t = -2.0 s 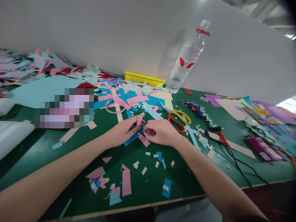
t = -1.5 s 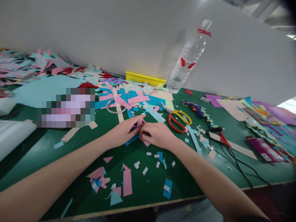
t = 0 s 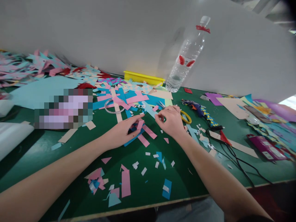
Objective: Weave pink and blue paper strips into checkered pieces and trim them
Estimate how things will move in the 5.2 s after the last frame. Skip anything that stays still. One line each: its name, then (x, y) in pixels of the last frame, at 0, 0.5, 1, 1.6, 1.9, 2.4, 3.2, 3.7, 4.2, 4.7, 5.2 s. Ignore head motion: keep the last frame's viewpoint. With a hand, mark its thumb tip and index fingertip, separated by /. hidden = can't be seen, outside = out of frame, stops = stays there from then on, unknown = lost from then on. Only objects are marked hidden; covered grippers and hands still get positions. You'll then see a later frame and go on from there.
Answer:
left hand: (141, 130)/(145, 115) (141, 132)/(144, 113) (138, 140)/(143, 119) (137, 138)/(142, 127) (137, 137)/(142, 128) (137, 138)/(142, 127) (133, 123)/(137, 122) (128, 125)/(133, 132) (127, 125)/(132, 132) (128, 124)/(135, 129) (125, 119)/(133, 112)
right hand: (158, 114)/(158, 119) (144, 132)/(139, 125) (145, 134)/(142, 135) (146, 138)/(143, 139) (145, 139)/(144, 141) (145, 142)/(146, 142) (145, 142)/(147, 143) (145, 143)/(145, 143) (145, 141)/(156, 143) (146, 142)/(154, 143) (144, 136)/(140, 133)

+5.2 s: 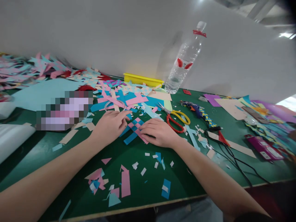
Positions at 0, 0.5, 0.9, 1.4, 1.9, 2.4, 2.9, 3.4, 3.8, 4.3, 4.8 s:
pink and blue woven paper piece: (136, 126) (136, 126) (137, 128) (140, 127) (143, 116) (133, 125) (133, 129) (132, 133) stops
left hand: (125, 120)/(133, 114) (127, 117)/(130, 109) (130, 114)/(133, 111) (126, 111)/(133, 107) (134, 118)/(135, 110) (132, 117)/(131, 122) (135, 122)/(134, 122) (137, 126)/(136, 124) (137, 128)/(136, 125) (137, 127)/(137, 124) (137, 126)/(137, 123)
right hand: (143, 137)/(140, 134) (143, 137)/(141, 136) (140, 145)/(141, 133) (142, 135)/(142, 130) (150, 118)/(148, 115) (150, 117)/(148, 116) (143, 129)/(141, 124) (142, 130)/(140, 128) (141, 133)/(139, 132) (140, 132)/(141, 135) (140, 131)/(141, 135)

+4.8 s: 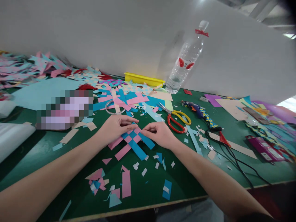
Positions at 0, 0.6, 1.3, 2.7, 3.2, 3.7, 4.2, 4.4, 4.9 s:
pink and blue woven paper piece: (132, 135) (135, 131) (137, 131) stops
thin white tape roll: (116, 107) (116, 107) (115, 108) (119, 102) (132, 108) (132, 110) (139, 115) (139, 116) (138, 121)
left hand: (138, 126)/(138, 123) (138, 132)/(138, 123) (120, 112)/(122, 107) (120, 108)/(124, 106) (133, 122)/(138, 115) (134, 124)/(138, 117) (137, 129)/(140, 126) (137, 129)/(139, 127) (140, 130)/(139, 132)
right hand: (141, 131)/(142, 135) (142, 130)/(144, 135) (146, 129)/(150, 132) (149, 126)/(144, 120) (145, 133)/(139, 125) (145, 132)/(140, 124) (146, 128)/(145, 128) (146, 129)/(144, 129) (144, 130)/(143, 132)

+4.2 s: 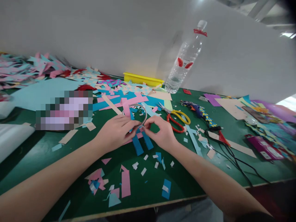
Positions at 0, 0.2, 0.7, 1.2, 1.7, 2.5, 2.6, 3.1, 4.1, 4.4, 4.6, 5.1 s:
thin white tape roll: (138, 115) (138, 115) (137, 121) (122, 104) (124, 110) stops
left hand: (136, 129)/(139, 125) (137, 129)/(138, 126) (139, 130)/(138, 132) (124, 113)/(124, 112) (134, 119)/(136, 124) (137, 122)/(135, 127) (136, 119)/(136, 128) (136, 121)/(141, 116) (134, 128)/(136, 124) (138, 137)/(141, 134) (138, 138)/(143, 134) (142, 138)/(143, 132)
right hand: (145, 128)/(144, 127) (145, 128)/(143, 129) (144, 129)/(142, 131) (145, 130)/(143, 130) (141, 134)/(139, 127) (149, 124)/(147, 115) (147, 128)/(142, 124) (151, 122)/(148, 122) (144, 128)/(141, 117) (148, 123)/(146, 115) (148, 123)/(146, 116) (156, 114)/(149, 113)

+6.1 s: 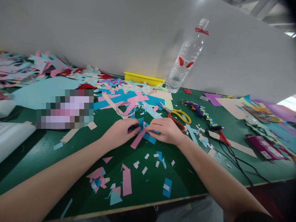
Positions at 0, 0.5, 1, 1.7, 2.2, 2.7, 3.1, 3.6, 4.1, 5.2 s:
left hand: (140, 128)/(138, 130) (140, 128)/(139, 129) (140, 129)/(136, 130) (141, 130)/(136, 131) (140, 130)/(137, 131) (141, 131)/(142, 125) (142, 145)/(141, 142) (140, 140)/(134, 144) stops
right hand: (150, 132)/(145, 131) (146, 135)/(144, 136) (146, 135)/(144, 137) (146, 136)/(144, 137) stops

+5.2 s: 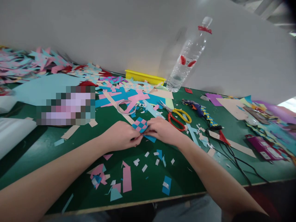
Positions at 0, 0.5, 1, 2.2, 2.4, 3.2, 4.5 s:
left hand: (140, 137)/(133, 143) (140, 137)/(134, 143) (141, 137)/(133, 143) (141, 136)/(134, 142) (141, 136)/(134, 142) (141, 137)/(133, 144) (139, 135)/(138, 134)
right hand: (145, 134)/(144, 136) (145, 134)/(146, 135) (145, 135)/(146, 134) (147, 133)/(144, 131) (148, 131)/(147, 131) (165, 113)/(162, 119) (145, 133)/(143, 131)

